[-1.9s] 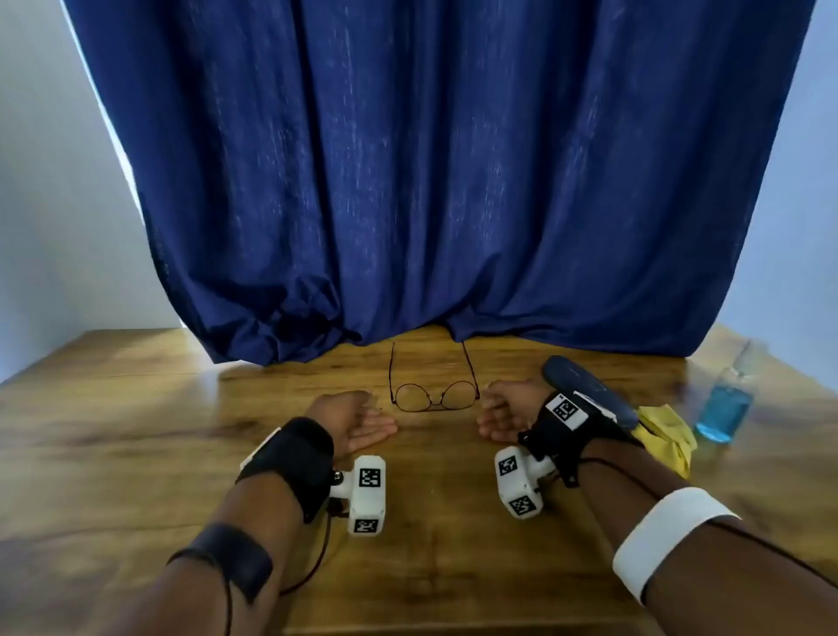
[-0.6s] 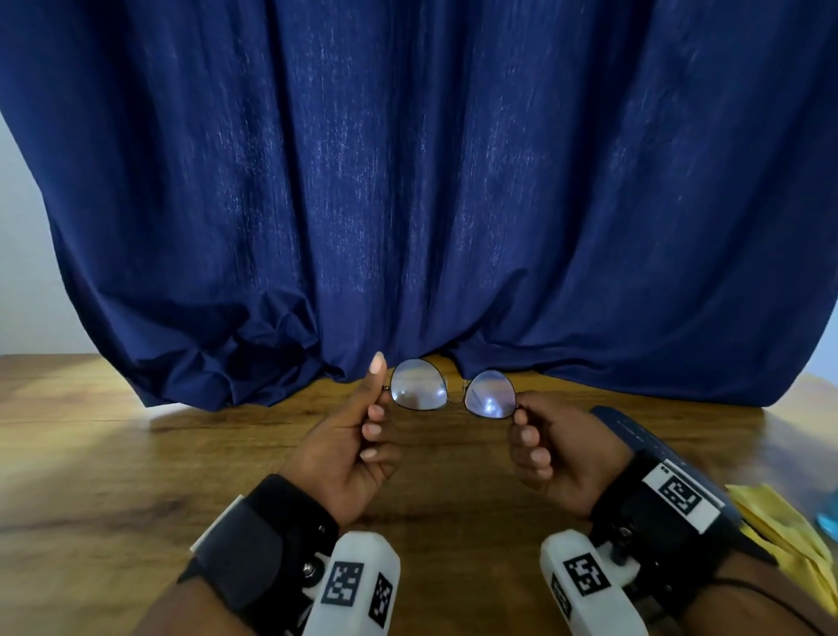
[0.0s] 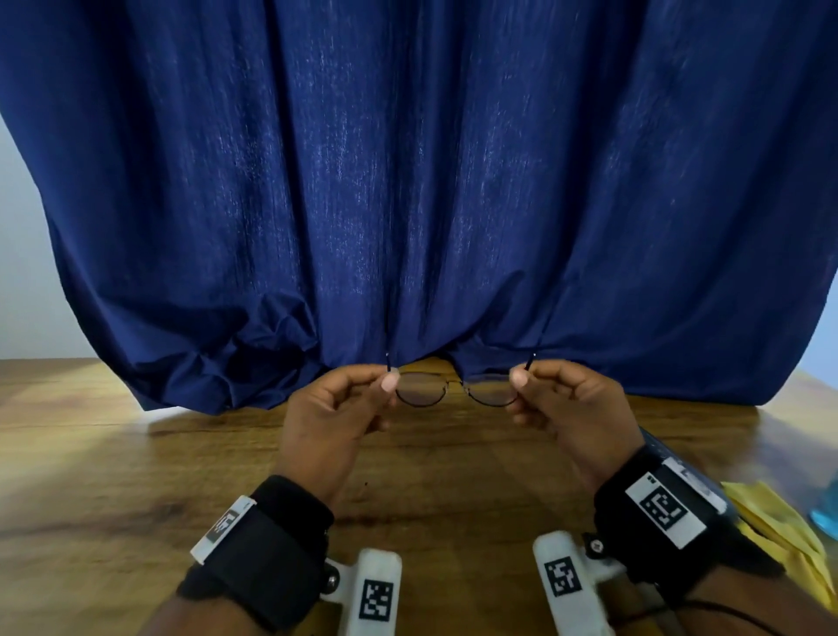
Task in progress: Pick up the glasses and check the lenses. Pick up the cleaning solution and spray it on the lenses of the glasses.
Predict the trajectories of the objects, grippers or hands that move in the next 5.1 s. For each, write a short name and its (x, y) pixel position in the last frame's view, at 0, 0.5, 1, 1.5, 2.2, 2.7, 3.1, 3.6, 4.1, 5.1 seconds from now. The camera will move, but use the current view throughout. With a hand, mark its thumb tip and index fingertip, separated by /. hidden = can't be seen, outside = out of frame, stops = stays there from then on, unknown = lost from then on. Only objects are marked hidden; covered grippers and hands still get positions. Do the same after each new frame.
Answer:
thin-framed eyeglasses: (456, 387) (457, 373) (448, 382) (423, 380) (428, 385) (428, 383) (437, 407) (448, 474) (435, 477) (435, 477)
spray bottle of blue cleaner: outside outside outside outside outside (800, 384) (598, 370) (588, 403) (532, 514) (546, 482)
small clear bottle cap: outside outside outside outside outside (833, 308) (605, 287) (585, 322) (474, 410) hidden
left hand: (390, 382)/(393, 374) (391, 380)/(392, 361) (430, 406)/(436, 383) (420, 396)/(426, 395) (427, 395)/(434, 390) (429, 392)/(437, 389) (428, 407)/(422, 411) (447, 481)/(437, 473) (472, 413)/(495, 378) (345, 441)/(315, 386)
right hand: (515, 375)/(512, 375) (523, 371)/(518, 363) (508, 388)/(501, 400) (465, 408)/(465, 441) outside (765, 341)/(772, 343) (571, 328)/(568, 307) (560, 356)/(548, 341) (470, 460)/(466, 477) (487, 437)/(505, 461)

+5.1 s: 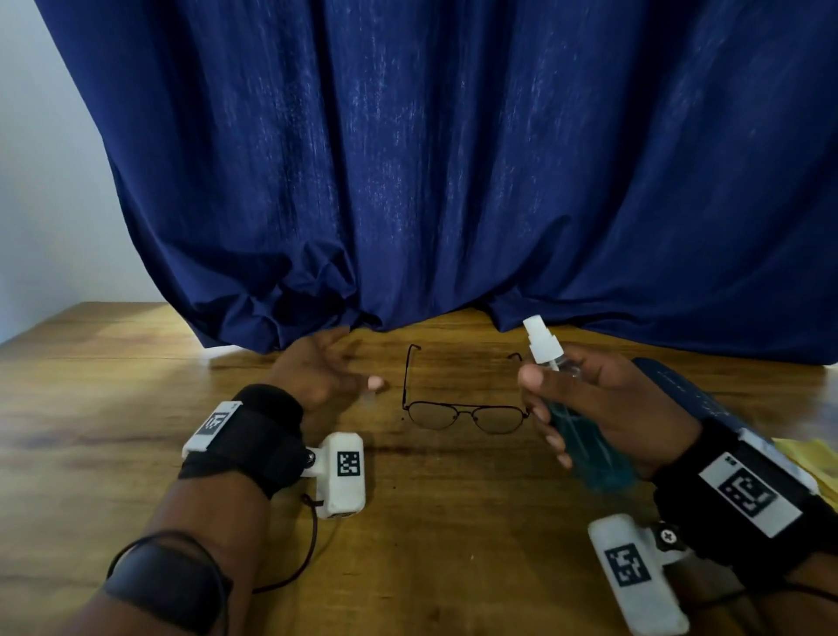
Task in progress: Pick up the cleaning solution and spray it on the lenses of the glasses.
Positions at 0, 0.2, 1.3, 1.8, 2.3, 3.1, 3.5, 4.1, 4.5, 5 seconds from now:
thin-framed eyeglasses: (465, 412) (465, 412) (471, 314) (476, 314) (494, 320) (448, 299) (461, 300) (512, 338) (496, 319) (495, 347)
spray bottle of blue cleaner: (580, 417) (589, 402) (634, 381) (600, 376) (616, 334) (585, 363) (583, 364) (626, 358) (607, 365) (581, 373)
left hand: (383, 379)/(355, 328) (433, 359)/(429, 338) (457, 330)/(471, 316) (461, 329)/(471, 316) (486, 333)/(496, 327) (437, 304)/(455, 294) (449, 308)/(465, 297) (496, 346)/(507, 328) (493, 336)/(480, 338) (495, 360)/(497, 373)
right hand: (522, 373)/(539, 398) (543, 344)/(524, 352) (639, 288)/(557, 278) (555, 356)/(563, 258) (572, 336)/(577, 254) (534, 368)/(531, 291) (537, 363)/(529, 300) (588, 317)/(585, 319) (561, 340)/(571, 340) (526, 370)/(541, 365)

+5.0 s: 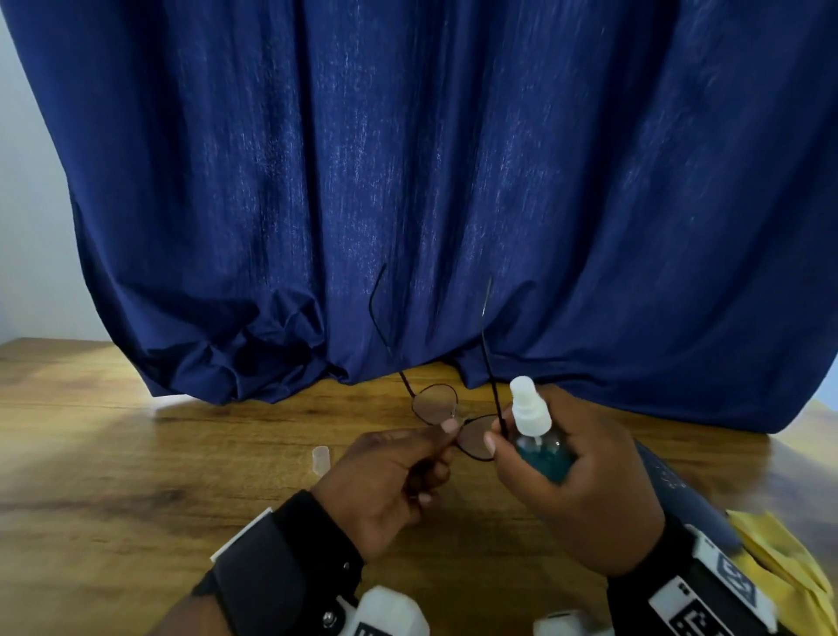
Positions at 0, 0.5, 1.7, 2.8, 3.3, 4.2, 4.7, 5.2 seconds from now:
thin-framed eyeglasses: (460, 418) (467, 437) (444, 414) (424, 470) (425, 483) (453, 484) stops
spray bottle of blue cleaner: (543, 451) (579, 443) (556, 498) (633, 470) (566, 467) (535, 496) (528, 535) (571, 503)
small clear bottle cap: (321, 460) (321, 460) (321, 460) (321, 460) (351, 439) (408, 400) (467, 424) (529, 391)
left hand: (459, 427)/(462, 440) (466, 431)/(454, 464) (442, 411)/(431, 440) (419, 451)/(408, 480) (416, 434)/(397, 471) (395, 396)/(409, 387) (455, 426)/(472, 401) (463, 422)/(468, 378)
right hand: (490, 445)/(505, 439) (527, 420)/(533, 355) (497, 468)/(490, 417) (621, 357)/(645, 322) (533, 393)/(546, 350) (476, 443)/(500, 357) (450, 483)/(473, 370) (494, 439)/(505, 365)

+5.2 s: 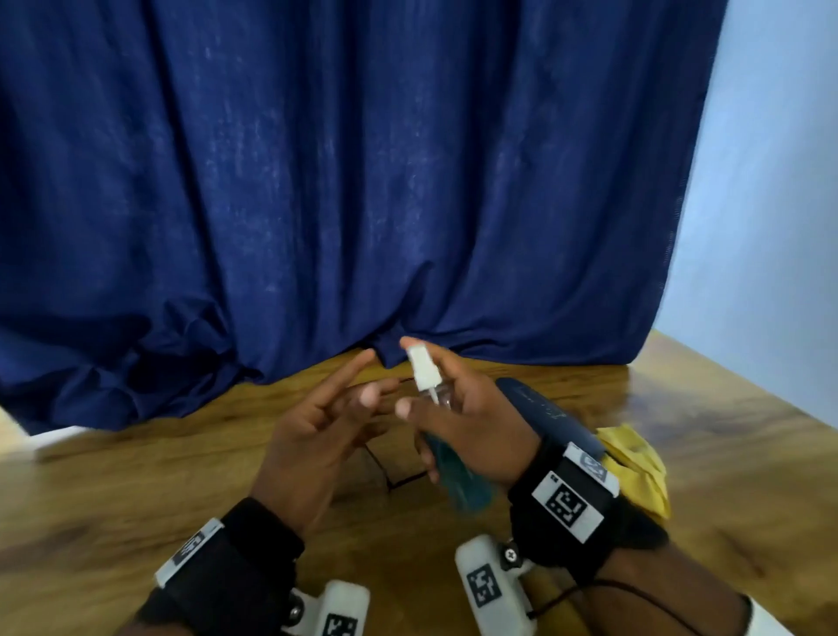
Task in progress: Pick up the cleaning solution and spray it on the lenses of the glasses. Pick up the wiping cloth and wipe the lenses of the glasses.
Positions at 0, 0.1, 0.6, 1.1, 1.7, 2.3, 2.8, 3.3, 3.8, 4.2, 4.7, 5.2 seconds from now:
thin-framed eyeglasses: (378, 464) (378, 464) (378, 464) (378, 464) (364, 456) (386, 420) (381, 409) (364, 395) (342, 377) (324, 372) (342, 380) (343, 382)
spray bottle of blue cleaner: (449, 439) (494, 399) (680, 399) (632, 377) stops
small clear bottle cap: (420, 358) (499, 316) (683, 333) stops
yellow wiping cloth: (636, 467) (636, 467) (636, 467) (636, 467) (636, 467) (636, 467) (636, 467) (635, 479) (466, 423) (441, 370) (446, 400) (448, 366)
left hand: (368, 395)/(372, 356) (356, 392)/(367, 360) (353, 393)/(376, 382) (342, 384)/(365, 383) (343, 411)/(357, 398) (362, 404)/(379, 394) (366, 403)/(375, 404) (347, 386)/(359, 391) (324, 378)/(345, 385) (304, 373)/(324, 375) (318, 379)/(339, 385) (319, 380)/(341, 390)
right hand: (398, 405)/(402, 339) (463, 376)/(466, 310) (636, 364)/(663, 348) (642, 331)/(679, 304) (419, 478)/(409, 462) (405, 343)/(396, 335) (530, 383)/(528, 383) (624, 475)/(632, 473) (508, 307)/(501, 325) (449, 324)/(442, 331) (454, 348)/(446, 327) (445, 343)/(436, 326)

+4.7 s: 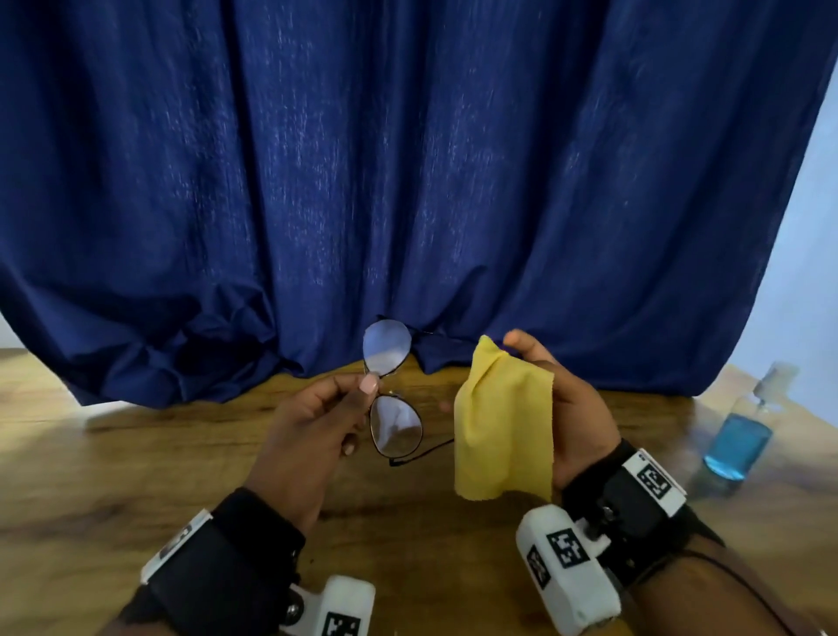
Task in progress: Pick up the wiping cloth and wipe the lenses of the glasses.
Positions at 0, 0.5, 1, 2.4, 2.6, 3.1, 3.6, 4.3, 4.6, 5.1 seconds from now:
thin-framed eyeglasses: (390, 387) (391, 389) (403, 385) (427, 406) (421, 409) (430, 406) (428, 407) (428, 414) (430, 414) (425, 408)
yellow wiping cloth: (503, 422) (507, 381) (509, 359) (466, 387) (449, 399) (476, 403) (479, 386) (432, 373) (434, 384) (462, 374)
left hand: (365, 383)/(384, 390) (366, 384)/(386, 396) (384, 380)/(395, 395) (411, 398)/(424, 396) (406, 395)/(421, 401) (416, 401)/(429, 406) stops
right hand: (514, 364)/(507, 340) (502, 357)/(491, 337) (501, 348)/(499, 313) (464, 383)/(447, 362) (447, 408)/(434, 396) (461, 383)/(459, 376) (472, 381)/(455, 355) (463, 403)/(426, 371) (462, 407)/(421, 379) (480, 393)/(439, 345)

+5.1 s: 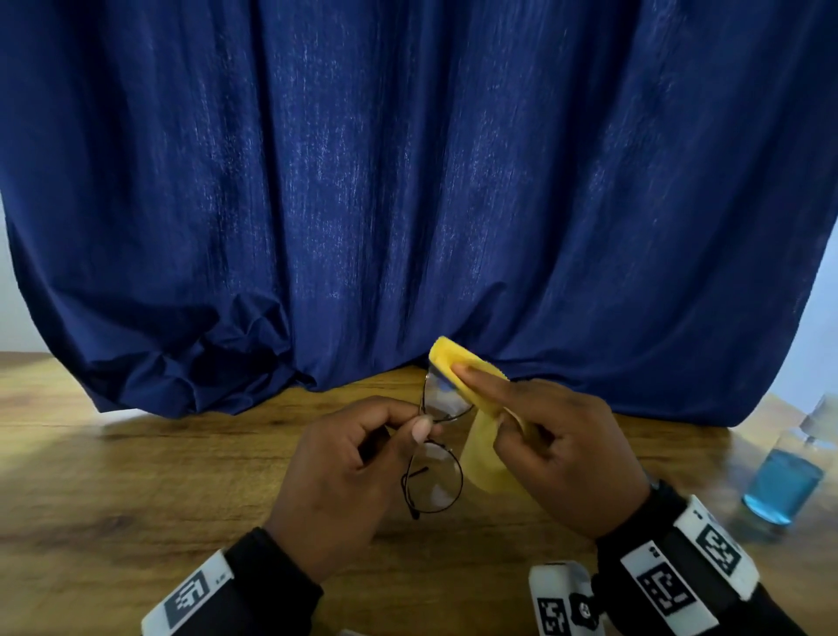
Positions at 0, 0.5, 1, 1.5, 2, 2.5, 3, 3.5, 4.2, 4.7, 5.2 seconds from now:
thin-framed eyeglasses: (439, 433) (447, 433) (443, 430) (448, 437) (447, 433) (449, 436) (449, 435) (452, 434) stops
yellow wiping cloth: (479, 400) (460, 413) (481, 399) (464, 403) (483, 402) (484, 406) (474, 398) (480, 419) (486, 414) (473, 403) (485, 406)
right hand: (498, 417)/(455, 366) (482, 432)/(434, 392) (494, 418)/(452, 365) (486, 430)/(437, 387) (495, 416)/(451, 364) (493, 419)/(456, 358) (487, 426)/(444, 367) (496, 424)/(448, 394) (502, 415)/(458, 377) (492, 424)/(445, 377) (499, 418)/(453, 376)

